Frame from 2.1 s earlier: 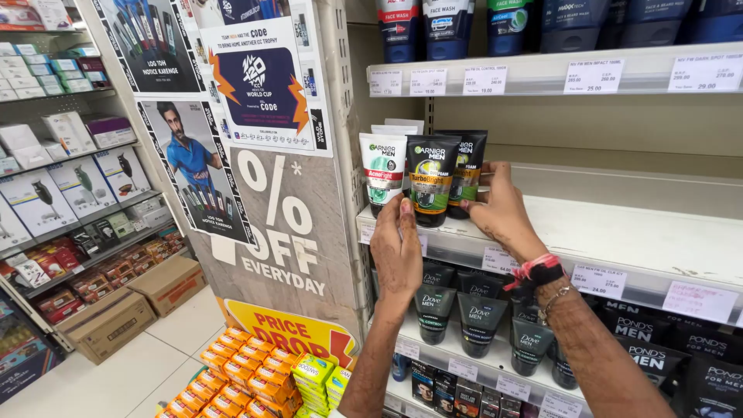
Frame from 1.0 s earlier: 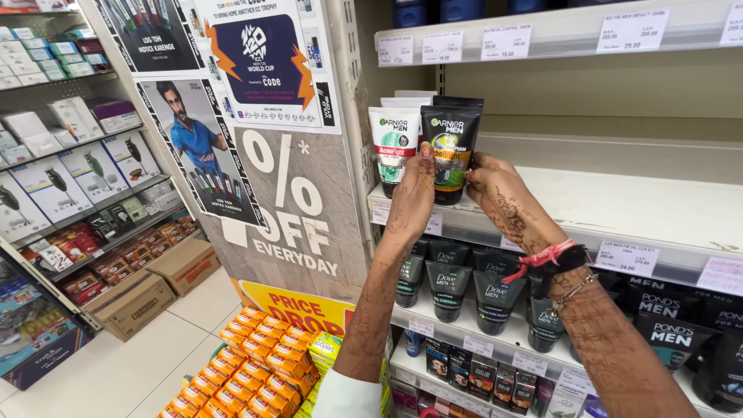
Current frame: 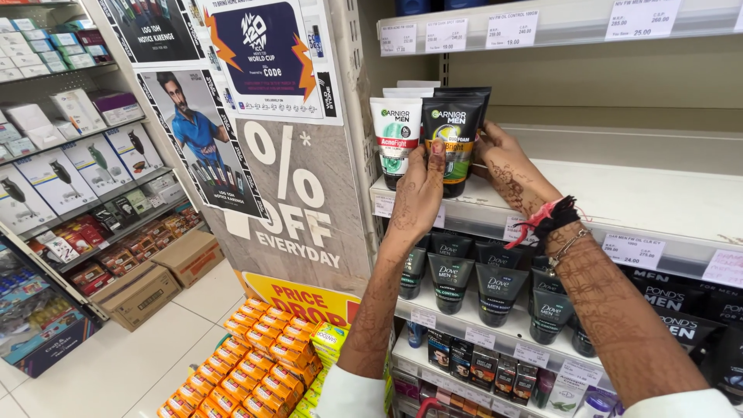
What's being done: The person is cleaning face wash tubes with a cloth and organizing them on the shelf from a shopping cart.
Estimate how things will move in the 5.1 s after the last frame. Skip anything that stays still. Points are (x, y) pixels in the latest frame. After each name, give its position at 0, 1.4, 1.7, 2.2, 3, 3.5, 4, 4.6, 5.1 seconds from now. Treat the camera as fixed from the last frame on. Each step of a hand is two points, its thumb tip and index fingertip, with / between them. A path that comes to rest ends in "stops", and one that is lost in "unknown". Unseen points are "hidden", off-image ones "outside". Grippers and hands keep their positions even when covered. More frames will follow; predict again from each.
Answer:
left hand: (437, 146)/(430, 148) (410, 332)/(412, 317) (448, 409)/(446, 401) outside outside outside outside outside outside
right hand: (472, 141)/(464, 121) (592, 362)/(613, 345) outside outside outside outside outside outside outside

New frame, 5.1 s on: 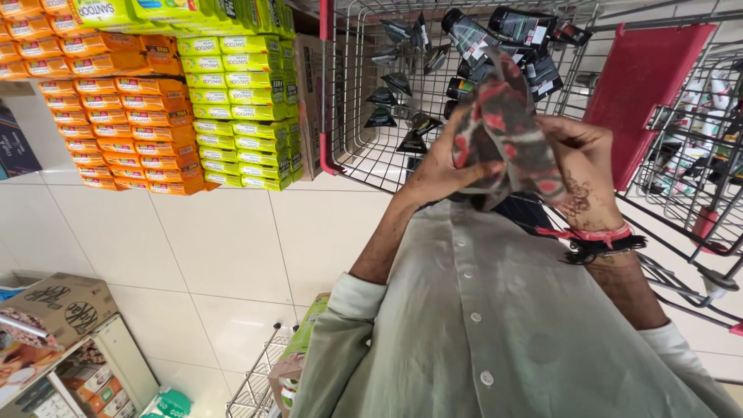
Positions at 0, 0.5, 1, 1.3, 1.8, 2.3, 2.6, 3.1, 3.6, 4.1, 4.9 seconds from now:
red and grey patterned cloth: (505, 134) (504, 94) (544, 100) (518, 70) (507, 147) (488, 161) (484, 142) (469, 109) (504, 166) (503, 100) (484, 110)
black Garnier face wash tube: (473, 176) (482, 169) (473, 182) (484, 168) (520, 93) (543, 113) (555, 111) (539, 108) (527, 123) (535, 136) (530, 142)
left hand: (500, 170)/(484, 106) (476, 114)/(481, 114) (508, 126)/(486, 82) (490, 99)/(488, 86) (488, 187)/(470, 122) (459, 175)/(463, 157) (462, 164)/(467, 150) (483, 175)/(482, 157) (497, 182)/(489, 156) (490, 136)/(487, 132) (482, 124)/(493, 121)
right hand: (540, 136)/(528, 124) (538, 135)/(527, 127) (530, 153)/(531, 137) (526, 133)/(515, 131) (573, 110)/(560, 109) (575, 109)/(563, 106) (576, 110)/(570, 110) (599, 121)/(550, 142) (554, 128)/(547, 139) (484, 193)/(496, 145) (543, 125)/(535, 114)

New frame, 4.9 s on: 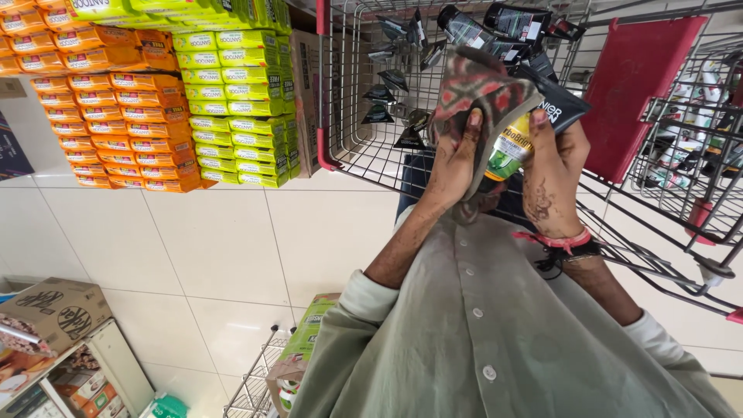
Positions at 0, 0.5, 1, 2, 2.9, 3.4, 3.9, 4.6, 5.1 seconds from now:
red and grey patterned cloth: (478, 102) (487, 128) (474, 130) (455, 150) stops
black Garnier face wash tube: (525, 132) (559, 102) (548, 118) (463, 72) hidden hidden hidden hidden hidden
left hand: (477, 116)/(488, 114) (514, 174)/(514, 156) (491, 169)/(472, 125) (396, 116)/(428, 36) unknown
right hand: (537, 115)/(528, 105) (589, 90)/(572, 80) (583, 90)/(546, 89) (472, 111)/(509, 27) unknown

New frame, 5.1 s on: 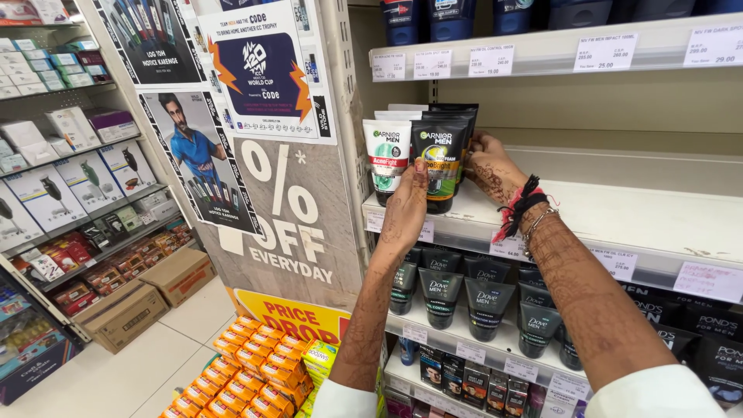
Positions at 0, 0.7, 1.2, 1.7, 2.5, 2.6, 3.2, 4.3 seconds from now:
left hand: (420, 166)/(418, 167) (416, 286)/(422, 277) outside outside outside outside outside outside
right hand: (461, 156)/(457, 138) (525, 255)/(524, 237) outside outside outside outside outside outside

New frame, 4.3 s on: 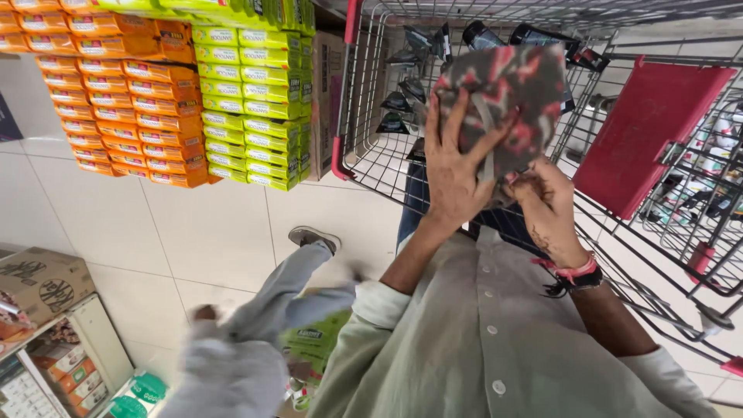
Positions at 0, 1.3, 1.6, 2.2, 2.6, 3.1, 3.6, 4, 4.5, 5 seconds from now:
red and grey patterned cloth: (509, 104) (447, 171) (457, 170) (467, 171) (456, 163) (484, 137) (472, 141) (456, 138) (452, 123) hidden
black Garnier face wash tube: (511, 183) (501, 150) (517, 149) (533, 141) (560, 135) (501, 195) (499, 205) (512, 196) (533, 188) (506, 30)
left hand: (500, 161)/(510, 125) (485, 174)/(479, 163) (493, 176)/(488, 156) (505, 180)/(500, 165) (476, 172)/(475, 160) (485, 143)/(482, 127) (476, 142)/(479, 119) (461, 185)/(462, 155) (502, 193)/(508, 160) (443, 105)/(448, 21)
right hand: (517, 184)/(511, 173) (521, 199)/(533, 177) (519, 203)/(517, 172) (525, 188)/(533, 164) (545, 178)/(558, 157) (520, 215)/(521, 186) (546, 214)/(524, 189) (555, 203)/(538, 179) (554, 154)/(571, 123) (515, 161)/(607, 43)

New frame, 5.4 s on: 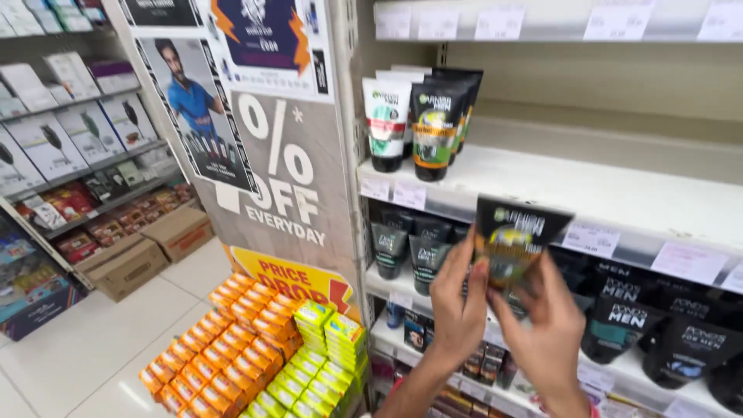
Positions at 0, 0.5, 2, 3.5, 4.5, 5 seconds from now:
black Garnier face wash tube: (514, 242) (502, 118) (480, 105) (478, 84) hidden hidden
left hand: (481, 260)/(473, 226) (487, 144)/(480, 141) (405, 173)/(401, 158) (399, 151)/(405, 150) (394, 296)/(399, 286) outside
right hand: (493, 293)/(539, 245) (486, 160)/(534, 118) (481, 122)/(488, 106) (497, 115)/(485, 133) (506, 339)/(505, 331) outside

